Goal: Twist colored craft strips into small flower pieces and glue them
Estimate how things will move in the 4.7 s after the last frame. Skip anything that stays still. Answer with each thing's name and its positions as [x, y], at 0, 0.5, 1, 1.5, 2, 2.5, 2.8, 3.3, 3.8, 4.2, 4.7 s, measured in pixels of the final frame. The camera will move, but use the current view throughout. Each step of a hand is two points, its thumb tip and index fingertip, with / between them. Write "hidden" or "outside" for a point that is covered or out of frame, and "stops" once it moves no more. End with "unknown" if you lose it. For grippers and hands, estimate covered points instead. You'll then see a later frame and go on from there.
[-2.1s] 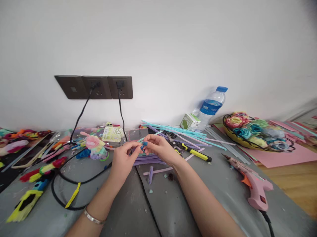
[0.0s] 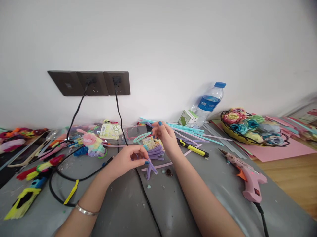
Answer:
folded purple pipe cleaner: [148, 172] [148, 172] [148, 172] [148, 172] [148, 172] [148, 172] [146, 166] [141, 147] [136, 137] stops
purple pipe cleaner: hidden hidden hidden [145, 140] [153, 132] [154, 131] [154, 129] [157, 127] [156, 133] stops
left hand: [146, 160]/[147, 160] [151, 164]/[156, 168] [138, 155]/[143, 155] [134, 143]/[134, 143] [141, 147]/[142, 145] [147, 161]/[150, 164] [148, 168]/[152, 170] [141, 144]/[141, 139] [137, 139]/[133, 134] [136, 140]/[136, 135] [135, 138]/[134, 136]
right hand: [159, 121]/[152, 127] [157, 122]/[152, 128] [157, 122]/[151, 128] [159, 120]/[153, 127] [150, 128]/[148, 137] [163, 119]/[156, 126] [163, 119]/[156, 126] [157, 124]/[158, 124] [145, 134]/[148, 136] [144, 136]/[148, 138] [145, 136]/[145, 137]

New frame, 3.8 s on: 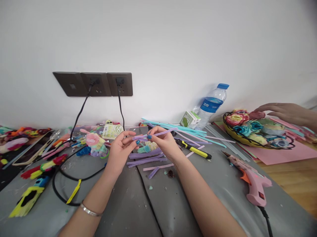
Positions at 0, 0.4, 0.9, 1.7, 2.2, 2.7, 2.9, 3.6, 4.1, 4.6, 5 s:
folded purple pipe cleaner: [139, 138] [140, 139] [140, 138] [142, 141] [145, 145] [148, 165] [156, 163] stops
purple pipe cleaner: [158, 134] [158, 136] [157, 135] [156, 136] [155, 138] [153, 138] [153, 138] [150, 136] [149, 138] [150, 134] [150, 135]
left hand: [139, 140]/[135, 135] [139, 141]/[138, 135] [137, 139]/[137, 137] [139, 139]/[137, 138] [142, 141]/[140, 141] [147, 163]/[151, 161] [145, 149]/[146, 148] [144, 143]/[143, 147] [148, 153]/[146, 158] [141, 144]/[142, 143] [137, 142]/[141, 144]
right hand: [148, 135]/[150, 137] [147, 137]/[150, 139] [147, 137]/[147, 137] [149, 140]/[148, 141] [151, 145]/[149, 145] [152, 140]/[153, 139] [150, 141]/[151, 140] [149, 137]/[149, 137] [148, 143]/[147, 140] [149, 136]/[152, 133] [149, 136]/[152, 134]

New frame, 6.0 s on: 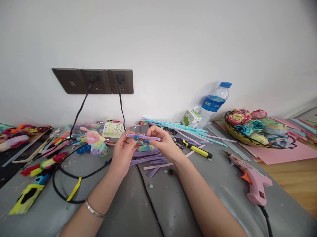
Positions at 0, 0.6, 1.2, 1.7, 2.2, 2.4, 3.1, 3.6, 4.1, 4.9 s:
purple pipe cleaner: [144, 137] [138, 137] [144, 141] [152, 156] [149, 145] [148, 143] [148, 143] [146, 142] [146, 142] [149, 152]
left hand: [139, 136]/[136, 136] [139, 136]/[135, 136] [148, 142]/[145, 142] [155, 161]/[152, 156] [150, 151]/[148, 147] [147, 150]/[146, 149] [148, 149]/[146, 151] [147, 146]/[148, 144] [144, 143]/[146, 144] [148, 148]/[149, 153]
right hand: [145, 140]/[147, 136] [145, 139]/[149, 140] [153, 133]/[154, 135] [148, 147]/[149, 147] [148, 137]/[149, 136] [148, 135]/[150, 135] [147, 137]/[149, 135] [147, 137]/[147, 136] [145, 139]/[145, 140] [149, 144]/[148, 142]

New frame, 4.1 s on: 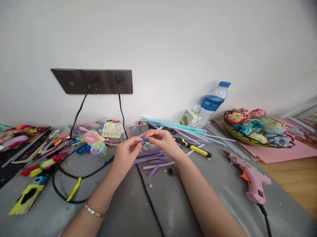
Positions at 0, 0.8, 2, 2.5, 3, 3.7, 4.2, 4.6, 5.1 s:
purple pipe cleaner: [145, 142] [149, 151] [144, 144] [146, 144] [151, 153] [145, 142] [145, 143] [144, 142] [143, 142]
left hand: [144, 143]/[145, 143] [148, 147]/[149, 153] [144, 144]/[144, 145] [145, 144]/[146, 146] [147, 151]/[151, 155] [144, 143]/[145, 143] [145, 143]/[145, 144] [141, 143]/[142, 143] [140, 142]/[142, 143]
right hand: [145, 139]/[145, 140] [148, 143]/[147, 142] [144, 141]/[146, 141] [146, 141]/[146, 141] [154, 150]/[154, 147] [146, 140]/[145, 138] [146, 140]/[146, 140] [144, 141]/[144, 140] [144, 140]/[144, 140]

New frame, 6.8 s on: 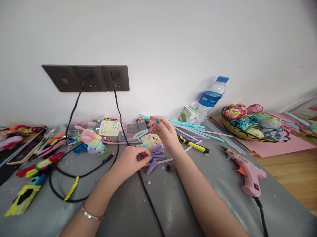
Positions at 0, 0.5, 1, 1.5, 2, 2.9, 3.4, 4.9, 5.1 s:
purple pipe cleaner: hidden hidden [145, 133] [136, 125] [153, 126] [160, 120] [155, 123] [162, 118] [157, 121]
straight purple pipe cleaner: hidden hidden [142, 142] [140, 147] [143, 140] [138, 133] stops
left hand: [148, 156]/[150, 160] [138, 155]/[143, 158] [135, 140]/[136, 140] [129, 134]/[129, 134] [136, 141]/[138, 140] [140, 145]/[141, 144] [140, 143]/[141, 144] [143, 146]/[144, 147] [142, 144]/[144, 142]
right hand: [156, 120]/[151, 119] [157, 120]/[152, 119] [155, 120]/[147, 125] [146, 128]/[146, 131] [158, 119]/[153, 124] [155, 121]/[151, 130] [148, 127]/[146, 133] [157, 120]/[153, 130] [153, 124]/[149, 133]

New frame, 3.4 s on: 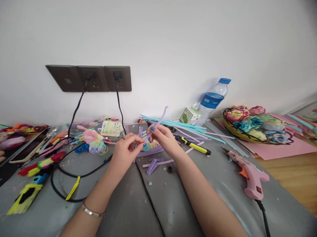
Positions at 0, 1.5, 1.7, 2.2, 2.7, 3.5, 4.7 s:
purple pipe cleaner: [151, 166] [151, 166] [151, 166] [151, 166] [151, 166] [151, 166] [138, 141]
purple pipe cleaner: [157, 124] [164, 119] [159, 122] [165, 119] [166, 119] [166, 119] [157, 131]
left hand: [141, 144]/[143, 145] [145, 146]/[145, 147] [144, 145]/[146, 143] [144, 145]/[141, 148] [143, 143]/[140, 148] [139, 141]/[140, 150] [141, 142]/[138, 137]
right hand: [150, 127]/[148, 134] [159, 120]/[155, 130] [155, 125]/[150, 134] [161, 120]/[155, 128] [161, 119]/[155, 128] [161, 119]/[156, 128] [147, 133]/[149, 134]

